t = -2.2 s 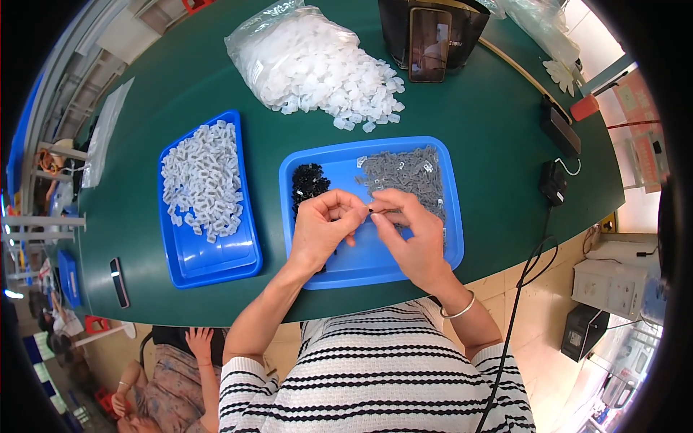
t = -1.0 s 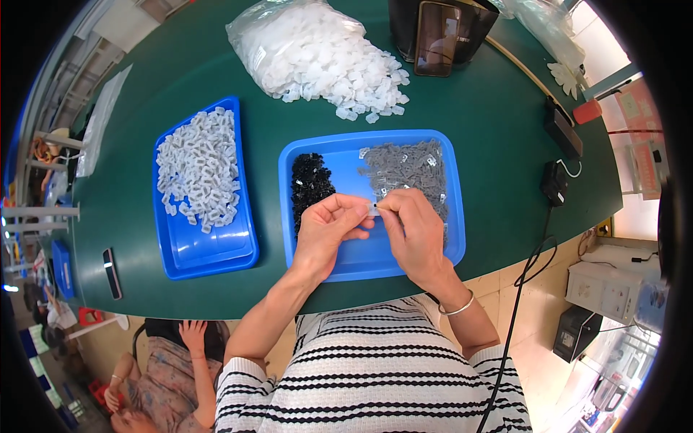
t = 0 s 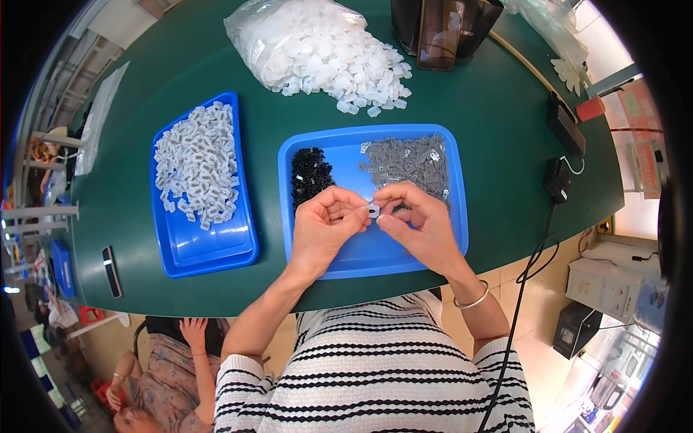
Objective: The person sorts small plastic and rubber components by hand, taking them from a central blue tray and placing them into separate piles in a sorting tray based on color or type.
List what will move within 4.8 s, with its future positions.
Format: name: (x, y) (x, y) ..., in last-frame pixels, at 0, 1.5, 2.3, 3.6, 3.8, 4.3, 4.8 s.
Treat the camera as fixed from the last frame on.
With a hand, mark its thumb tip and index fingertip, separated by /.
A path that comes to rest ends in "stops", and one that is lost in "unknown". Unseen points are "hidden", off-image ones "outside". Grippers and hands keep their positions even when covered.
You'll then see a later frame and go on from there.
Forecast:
small translucent white plastic housing: (372, 209) (322, 197) (328, 194) (360, 201) (358, 203) (362, 208) (236, 173)
tiny black pin: (372, 211) (321, 197) (328, 193) hidden hidden hidden hidden
small flat gray insert: hidden hidden hidden (367, 202) (364, 202) (363, 208) (236, 173)
left hand: (367, 213)/(365, 208) (320, 198)/(323, 191) (323, 194)/(328, 188) (355, 208)/(360, 194) (357, 208)/(359, 192) (357, 209)/(361, 198) (228, 173)/(228, 165)
right hand: (382, 217)/(377, 202) (406, 118)/(403, 111) (368, 175)/(367, 171) (383, 206)/(387, 204) (379, 207)/(384, 205) (368, 209)/(371, 208) (385, 195)/(385, 191)

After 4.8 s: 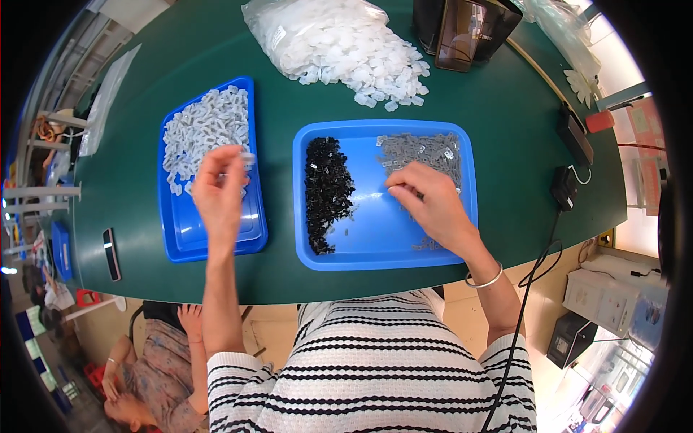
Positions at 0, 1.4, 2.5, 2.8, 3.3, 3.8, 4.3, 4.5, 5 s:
small translucent white plastic housing: hidden hidden (339, 169) (367, 192) (383, 180) (381, 185) (380, 187) (379, 203) (376, 217)
tiny black pin: hidden hidden hidden (397, 202) (391, 186) (386, 188) (381, 189) (379, 204) hidden
left hand: (239, 158)/(239, 151) (350, 104)/(348, 98) (331, 168)/(337, 159) (362, 191)/(365, 182) (377, 182)/(378, 170) (377, 195)/(376, 182) (375, 191)/(374, 185) (374, 208)/(373, 198) (370, 222)/(369, 213)
right hand: (397, 189)/(397, 185) (386, 209)/(392, 209) (398, 241)/(396, 235) (402, 207)/(403, 203) (397, 187)/(397, 185) (383, 190)/(389, 184) (382, 196)/(385, 186) (385, 210)/(388, 203) (379, 221)/(383, 218)

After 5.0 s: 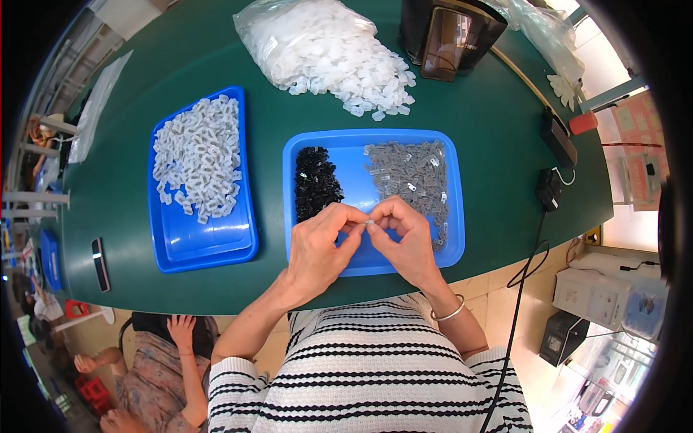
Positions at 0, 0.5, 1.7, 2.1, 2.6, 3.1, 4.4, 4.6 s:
small translucent white plastic housing: (366, 223) (338, 201) (360, 202) (363, 205) (363, 212) (327, 211) hidden hidden
small flat gray insert: hidden hidden (365, 202) (364, 205) (363, 212) (327, 211) hidden hidden
left hand: (360, 227)/(360, 219) (334, 208)/(338, 194) (355, 204)/(358, 196) (356, 211)/(358, 200) (355, 214)/(358, 202) (317, 210)/(321, 198) (348, 114)/(346, 110) (352, 113)/(349, 108)
right hand: (369, 227)/(373, 224) (376, 172)/(377, 169) (377, 203)/(374, 199) (374, 205)/(376, 190) (369, 214)/(370, 192) (348, 219)/(350, 208) (374, 228)/(379, 224) (387, 209)/(387, 206)

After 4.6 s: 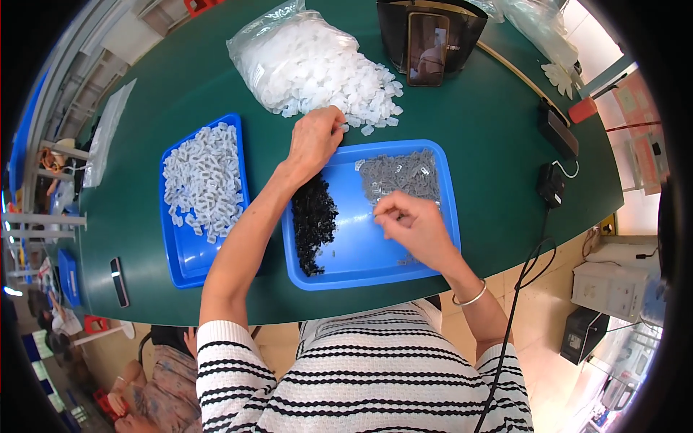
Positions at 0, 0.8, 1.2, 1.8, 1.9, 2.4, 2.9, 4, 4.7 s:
small translucent white plastic housing: (344, 127) (363, 209) (313, 216) (282, 262) (279, 272) (269, 307) (287, 300) (310, 238) (336, 219)
left hand: (342, 131)/(340, 126) (357, 213)/(356, 201) (310, 220)/(307, 208) (278, 266)/(274, 252) (274, 277)/(270, 265) (264, 313)/(259, 302) (283, 304)/(279, 292) (304, 241)/(304, 228) (328, 221)/(330, 210)
right hand: (380, 222)/(380, 219) (376, 208)/(369, 208) (408, 234)/(403, 232) (403, 330)/(397, 330) (404, 320)/(399, 320) (365, 292)/(369, 282) (370, 254)/(367, 247) (357, 257)/(345, 249) (369, 246)/(369, 239)

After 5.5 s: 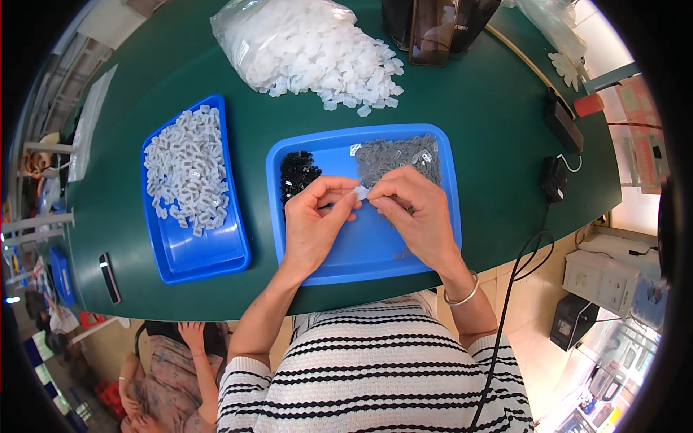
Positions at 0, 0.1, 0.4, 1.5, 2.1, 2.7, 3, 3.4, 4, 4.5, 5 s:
small translucent white plastic housing: (361, 192) (361, 192) (361, 192) (358, 205) (322, 213) (328, 200) (343, 193) (355, 194) (352, 198) (345, 215) hidden
tiny black pin: (367, 198) (363, 199) (362, 198) (358, 206) (343, 203) (329, 200) (344, 193) hidden hidden hidden hidden
small flat gray insert: hidden hidden hidden hidden hidden hidden (365, 188) (362, 192) (353, 198) (345, 215) hidden
left hand: (353, 196)/(356, 184) (353, 198)/(355, 184) (354, 202)/(355, 188) (355, 212)/(353, 200) (316, 217)/(320, 206) (326, 202)/(330, 194) (338, 194)/(341, 182) (348, 197)/(351, 187) (346, 203)/(348, 190) (340, 219)/(344, 207) (174, 191)/(173, 186)
right hand: (378, 201)/(375, 195) (373, 203)/(371, 195) (372, 199)/(377, 189) (359, 208)/(365, 183) (398, 180)/(393, 174) (378, 174)/(373, 168) (379, 193)/(376, 187) (367, 196)/(371, 193) (356, 199)/(362, 200) (351, 215)/(354, 214) (353, 207)/(347, 200)

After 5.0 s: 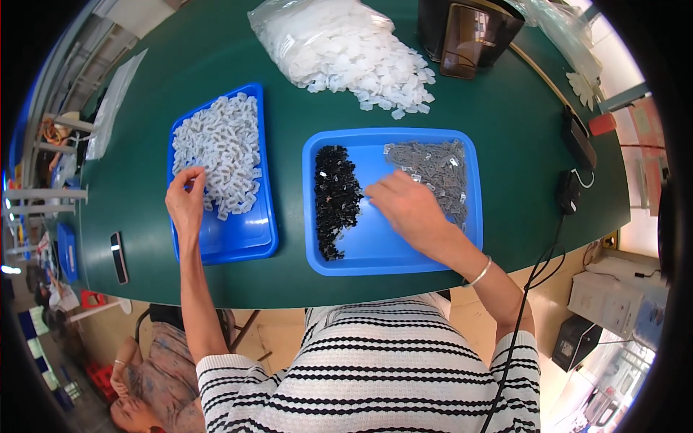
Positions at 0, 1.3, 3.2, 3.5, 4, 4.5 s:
small translucent white plastic housing: hidden (377, 153) (387, 191) (388, 191) (392, 190) (400, 185)
tiny black pin: hidden (419, 180) (397, 192) (408, 185) (410, 192) (406, 191)
left hand: (201, 175)/(201, 171) (370, 148)/(372, 152) (378, 193)/(385, 180) (379, 193)/(389, 178) (382, 192)/(387, 180) (393, 191)/(394, 179)
right hand: (382, 204)/(377, 198) (422, 185)/(421, 179) (411, 195)/(405, 182) (416, 193)/(412, 178) (418, 192)/(420, 182) (403, 196)/(408, 190)

